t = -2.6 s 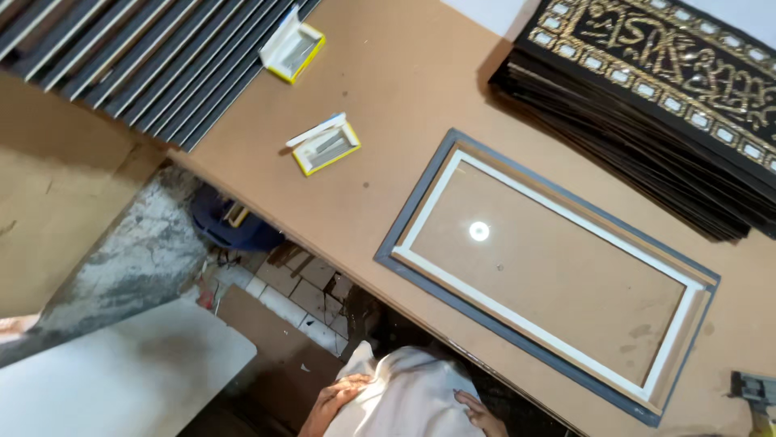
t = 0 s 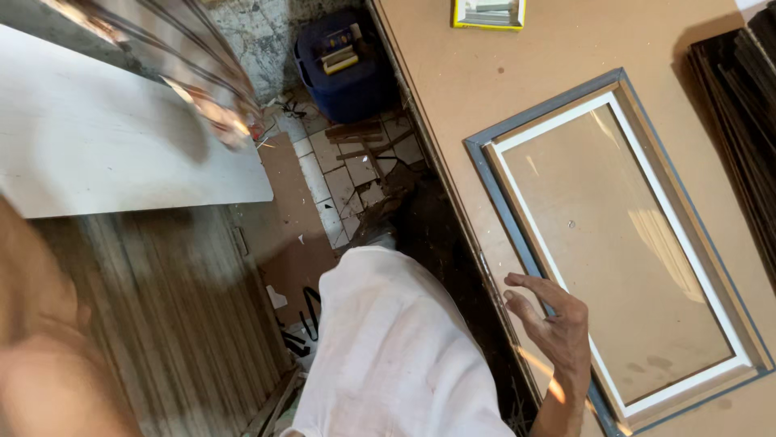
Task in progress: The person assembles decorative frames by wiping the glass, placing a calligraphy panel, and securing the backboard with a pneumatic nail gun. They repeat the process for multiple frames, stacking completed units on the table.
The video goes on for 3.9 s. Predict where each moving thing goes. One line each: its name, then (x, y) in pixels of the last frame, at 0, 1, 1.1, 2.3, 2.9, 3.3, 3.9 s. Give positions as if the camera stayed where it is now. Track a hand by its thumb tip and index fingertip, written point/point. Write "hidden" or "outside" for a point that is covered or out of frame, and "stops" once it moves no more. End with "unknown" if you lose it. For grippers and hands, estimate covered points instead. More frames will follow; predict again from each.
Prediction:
plaid cloth: hidden (432, 267) (481, 267) (667, 421) (640, 341) (642, 347) (664, 360)
right hand: (511, 297)/(512, 279) (416, 293)/(420, 258) (449, 285)/(461, 261) outside (603, 337)/(619, 327) (613, 341)/(632, 333) (617, 330)/(668, 330)

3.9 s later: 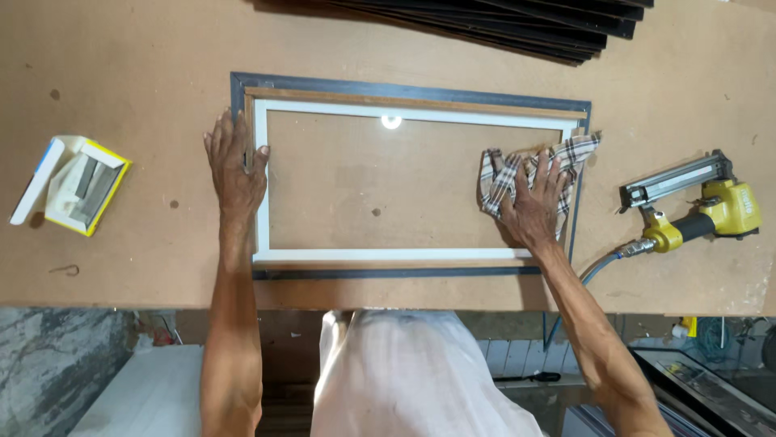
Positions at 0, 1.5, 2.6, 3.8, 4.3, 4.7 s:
plaid cloth: (527, 177) (511, 201) (258, 154) (308, 237) (434, 162) (477, 205)
left hand: (265, 144)/(239, 113) (259, 137)/(239, 105) (269, 126)/(261, 102) (245, 105)/(238, 86) (252, 127)/(237, 100) (255, 127)/(239, 99)
right hand: (486, 192)/(507, 155) (489, 216)/(521, 165) (296, 180)/(295, 118) (354, 235)/(311, 226) (430, 175)/(445, 130) (452, 206)/(499, 189)

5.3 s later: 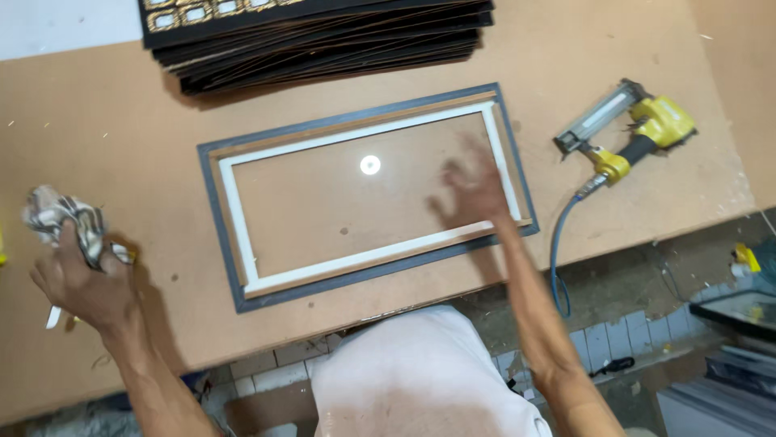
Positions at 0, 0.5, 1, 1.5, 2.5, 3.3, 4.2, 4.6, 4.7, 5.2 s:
plaid cloth: (67, 222) (101, 233) stops
rectangular picture frame with glass: (369, 194) (371, 184) (365, 199) (362, 212) (346, 163) (362, 256) (357, 213) stops
black and gold calligraphy panel with brown back: (242, 12) (242, 12) (242, 12) (242, 12) (242, 12) (242, 12) (242, 12) outside outside outside
left hand: (130, 251)/(100, 225) (175, 182)/(203, 193) (200, 236)/(195, 207) (220, 231)/(211, 229) (78, 168)/(97, 187) (145, 374)/(158, 358) (148, 75)/(128, 61) outside outside outside
right hand: (450, 177)/(456, 151) (533, 126)/(526, 123) (535, 185)/(538, 154) (508, 178)/(510, 175) (584, 91)/(618, 69) (596, 234)/(616, 217) (476, 8)/outside outside outside outside

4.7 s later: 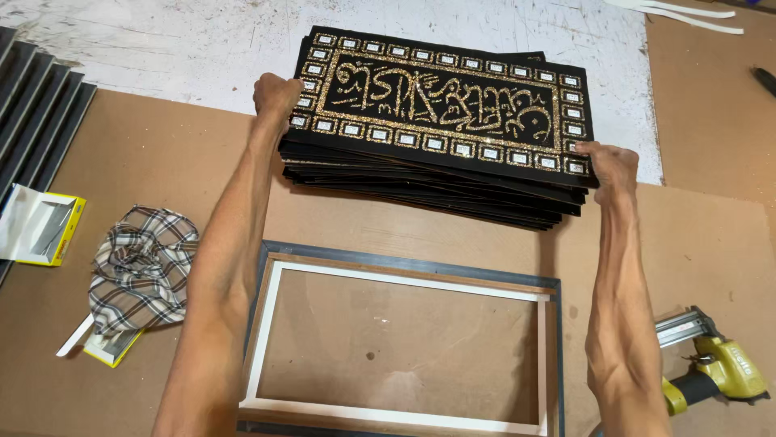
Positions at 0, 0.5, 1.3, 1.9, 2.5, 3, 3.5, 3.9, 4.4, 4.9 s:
black and gold calligraphy panel with brown back: (439, 102) (453, 54) (453, 353) (425, 380) (415, 382) (410, 378) (401, 332) (398, 362) (386, 346) (368, 352)
left hand: (301, 85)/(292, 91) (283, 51)/(266, 60) (267, 268)/(267, 242) (243, 263)/(245, 231) (270, 264)/(261, 232) (289, 255)/(289, 244) unknown
right hand: (580, 152)/(581, 151) (645, 118)/(650, 111) (637, 324)/(597, 296) (549, 402)/(559, 381) (549, 401)/(559, 383) (535, 436)/(567, 395) outside/(566, 395) (538, 336)/(562, 294) (539, 322)/(554, 288) (533, 316)/(541, 273)

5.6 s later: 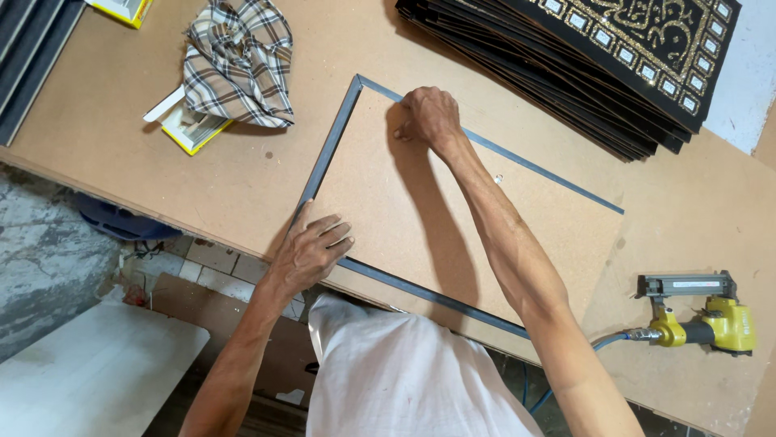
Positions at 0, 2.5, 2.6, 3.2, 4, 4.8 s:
black and gold calligraphy panel with brown back: (461, 211) (505, 240) (508, 240) (421, 214) (429, 233) (429, 233)
yellow pneumatic nail gun: (697, 313) (697, 313) (697, 313) (697, 313) (695, 322) (659, 392)
right hand: (396, 133)/(403, 107) (564, 268)/(572, 269) (567, 268)/(575, 269) (531, 352)/(552, 334) (681, 335)/(680, 336) outside/(637, 402)

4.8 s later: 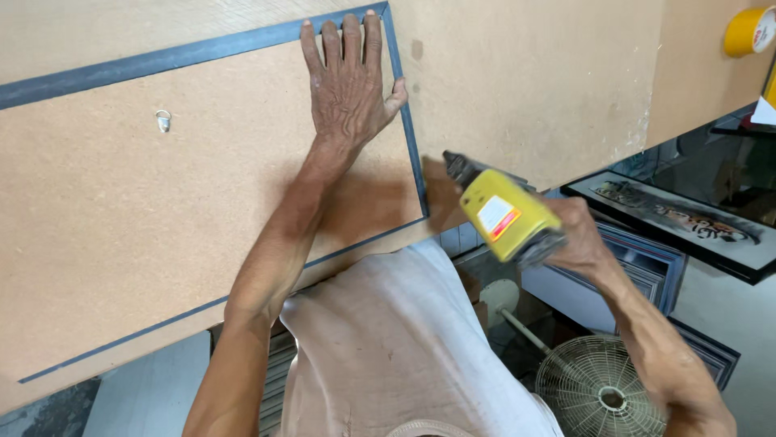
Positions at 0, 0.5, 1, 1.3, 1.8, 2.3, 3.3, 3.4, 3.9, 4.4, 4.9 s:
yellow pneumatic nail gun: (507, 212) (463, 239) (470, 236) (477, 179) (468, 146) (487, 140) (426, 83) (429, 81) (431, 83) (314, 106) (252, 117)
left hand: (401, 80)/(368, 13) (402, 86)/(367, 17) (406, 87)/(374, 18) (377, 71)/(397, 63) (377, 66)/(403, 66) (372, 68)/(402, 63) (29, 111)/outside (33, 114)/outside (35, 128)/outside (42, 154)/outside (43, 171)/outside
right hand: (512, 249)/(510, 209) (477, 267)/(471, 220) (490, 257)/(485, 218) (491, 211)/(493, 164) (494, 173)/(487, 128) (502, 178)/(505, 159) (428, 99)/(423, 63) (430, 99)/(424, 65) (435, 110)/(427, 73) (335, 147)/(325, 104) (281, 156)/(271, 114)

